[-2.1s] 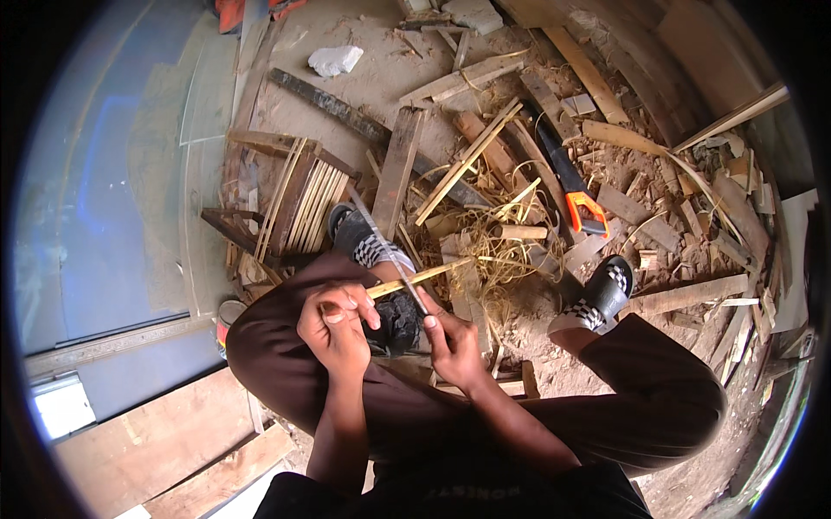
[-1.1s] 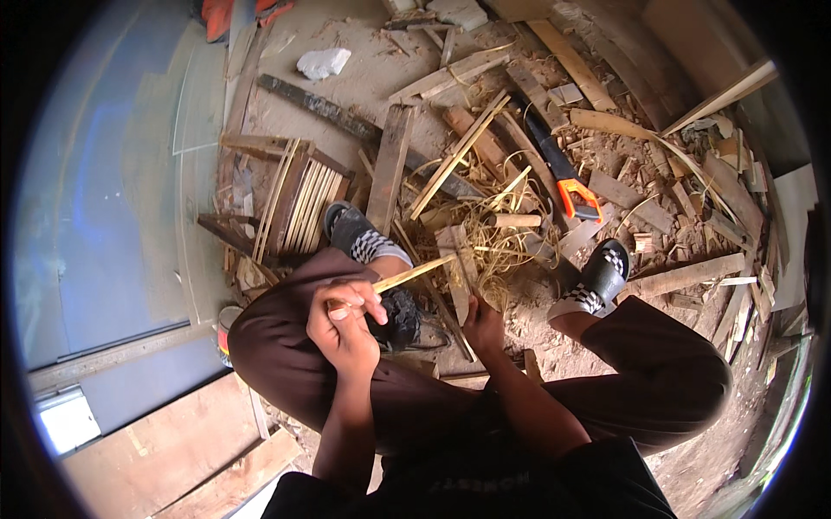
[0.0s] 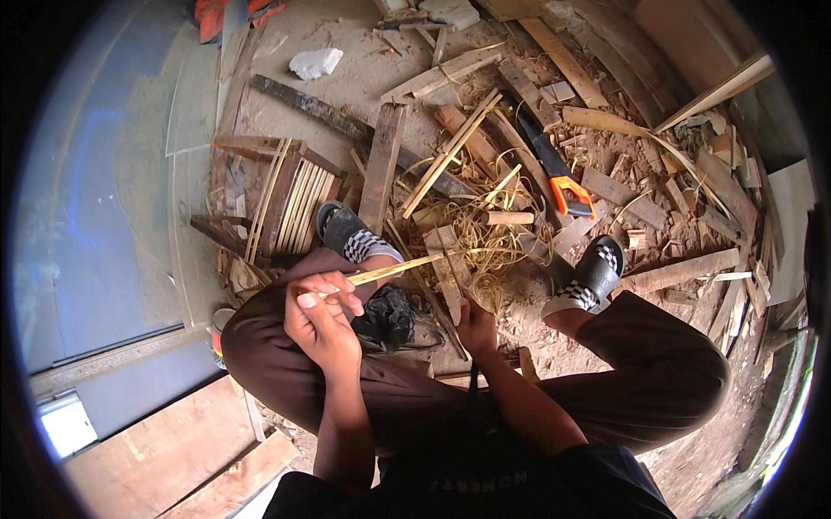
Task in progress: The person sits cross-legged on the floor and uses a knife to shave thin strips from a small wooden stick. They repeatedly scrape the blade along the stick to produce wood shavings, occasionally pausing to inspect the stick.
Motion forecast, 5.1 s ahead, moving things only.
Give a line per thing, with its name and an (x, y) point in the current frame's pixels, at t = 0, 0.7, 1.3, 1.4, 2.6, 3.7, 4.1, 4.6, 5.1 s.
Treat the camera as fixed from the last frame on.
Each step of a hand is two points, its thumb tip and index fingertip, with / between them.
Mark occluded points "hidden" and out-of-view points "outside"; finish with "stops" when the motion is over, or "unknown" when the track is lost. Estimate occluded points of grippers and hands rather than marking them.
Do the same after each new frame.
thin bamboo stick: (379, 272) (360, 274) (368, 273) (368, 275) (363, 270) (371, 268) stops
long knife with wooden handle: (458, 283) (427, 281) (460, 289) (459, 289) (451, 283) (452, 283) (449, 281) (443, 278) (450, 277)
left hand: (295, 295)/(328, 288) (283, 299)/(313, 294) (290, 291)/(315, 291) (291, 292)/(315, 292) (305, 289)/(329, 285) (303, 295)/(339, 287) (300, 290)/(346, 284) (295, 294)/(339, 290) (291, 294)/(335, 289)
right hand: (467, 300)/(466, 292) (447, 306)/(446, 295) (469, 306)/(469, 312) (465, 307)/(465, 311) (445, 298)/(442, 294) (449, 292)/(449, 288) (449, 293)/(448, 290) (443, 291)/(440, 286) (451, 291)/(449, 295)

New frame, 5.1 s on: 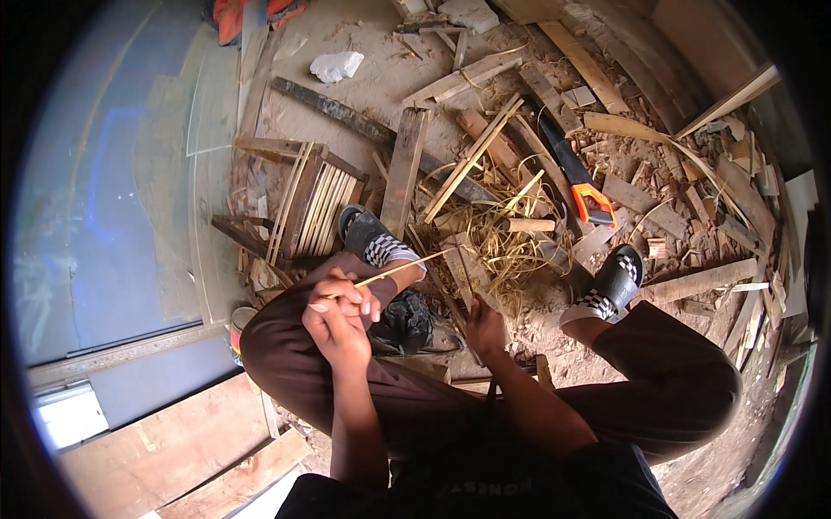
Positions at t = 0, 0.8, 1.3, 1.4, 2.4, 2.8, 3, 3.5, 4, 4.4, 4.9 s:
long knife with wooden handle: (469, 284) (476, 287) (436, 293) (463, 289) (467, 281) (429, 272) (422, 276) (414, 262) (438, 272) (446, 273) (446, 275)
left hand: (310, 301)/(353, 296) (305, 290)/(347, 286) (324, 295)/(345, 296) (327, 293)/(347, 295) (316, 280)/(342, 288) (314, 279)/(344, 291) (312, 286)/(341, 300) (333, 288)/(357, 303) (322, 283)/(353, 304) stops
right hand: (469, 298)/(467, 302) (476, 302)/(479, 297) (446, 312)/(445, 291) (459, 307)/(459, 290) (463, 298)/(462, 290) (440, 300)/(435, 289) (430, 299)/(426, 282) (432, 292)/(429, 274) (442, 293)/(440, 278) stops

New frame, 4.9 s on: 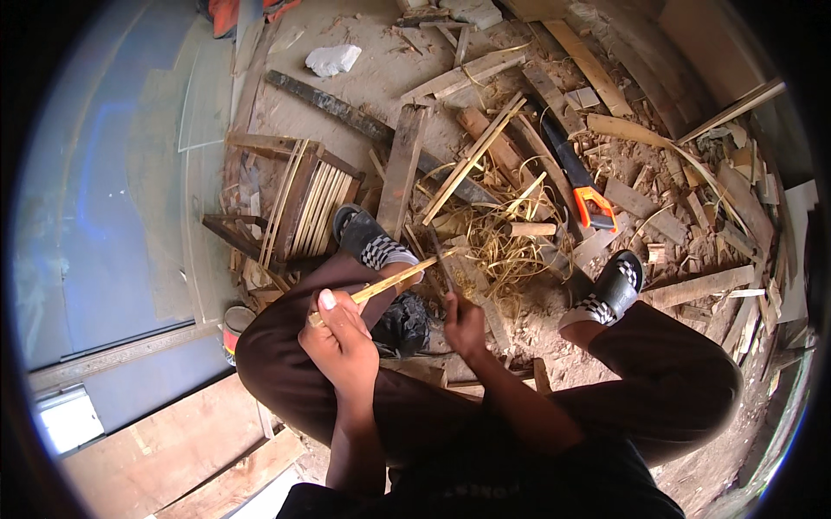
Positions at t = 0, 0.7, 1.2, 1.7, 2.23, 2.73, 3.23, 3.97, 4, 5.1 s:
thin bamboo stick: (380, 285) (386, 279) (389, 278) (252, 85) outside (480, 38) (460, 52) (623, 34) (633, 35) (664, 50)
long knife with wooden handle: (447, 278) (434, 269) (468, 283) (532, 211) hidden (645, 42) (565, 58) (620, 79) (629, 74) (679, 66)
left hand: (324, 292)/(358, 317) (325, 287)/(356, 310) (322, 282)/(356, 305) (82, 194)/(123, 154) (308, 2)/outside (292, 32)/(327, 29) (368, 4)/(402, 20) (483, 59)/(489, 50) (506, 82)/(509, 67) (513, 75)/(509, 70)
right hand: (448, 296)/(446, 283) (448, 298)/(445, 291) (464, 298)/(465, 287) (524, 248)/(513, 267) unknown

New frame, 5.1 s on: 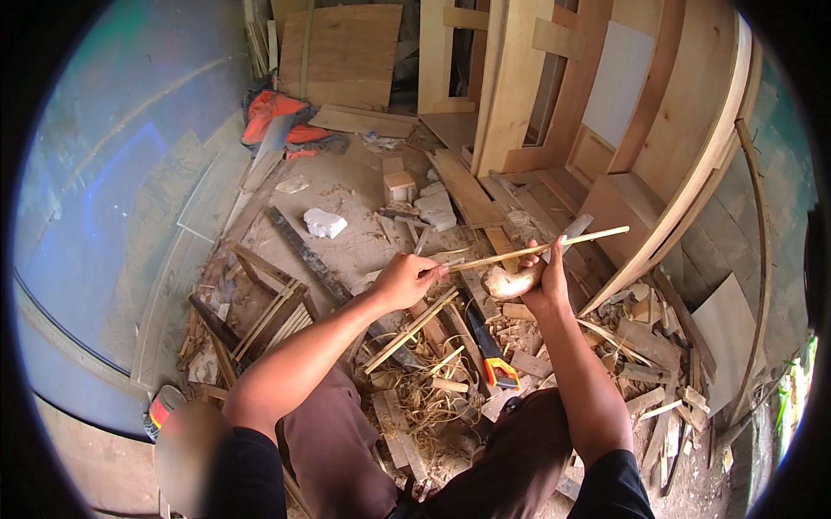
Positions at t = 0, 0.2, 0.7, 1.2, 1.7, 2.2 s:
thin bamboo stick: (532, 250) (514, 253) (474, 254) (321, 300) (331, 397) (333, 401)
long knife with wooden handle: (545, 257) (539, 258) (533, 277) (466, 330) (480, 327) (463, 334)
left hand: (441, 273)/(440, 270) (435, 272)/(434, 262) (379, 248)/(384, 237) (211, 284)/(227, 280) (296, 385)/(301, 386) (294, 398)/(298, 391)
right hand: (563, 236)/(533, 243) (557, 237)/(532, 243) (529, 252)/(523, 258) (457, 302)/(457, 318) (468, 304)/(472, 318) (451, 315)/(453, 331)

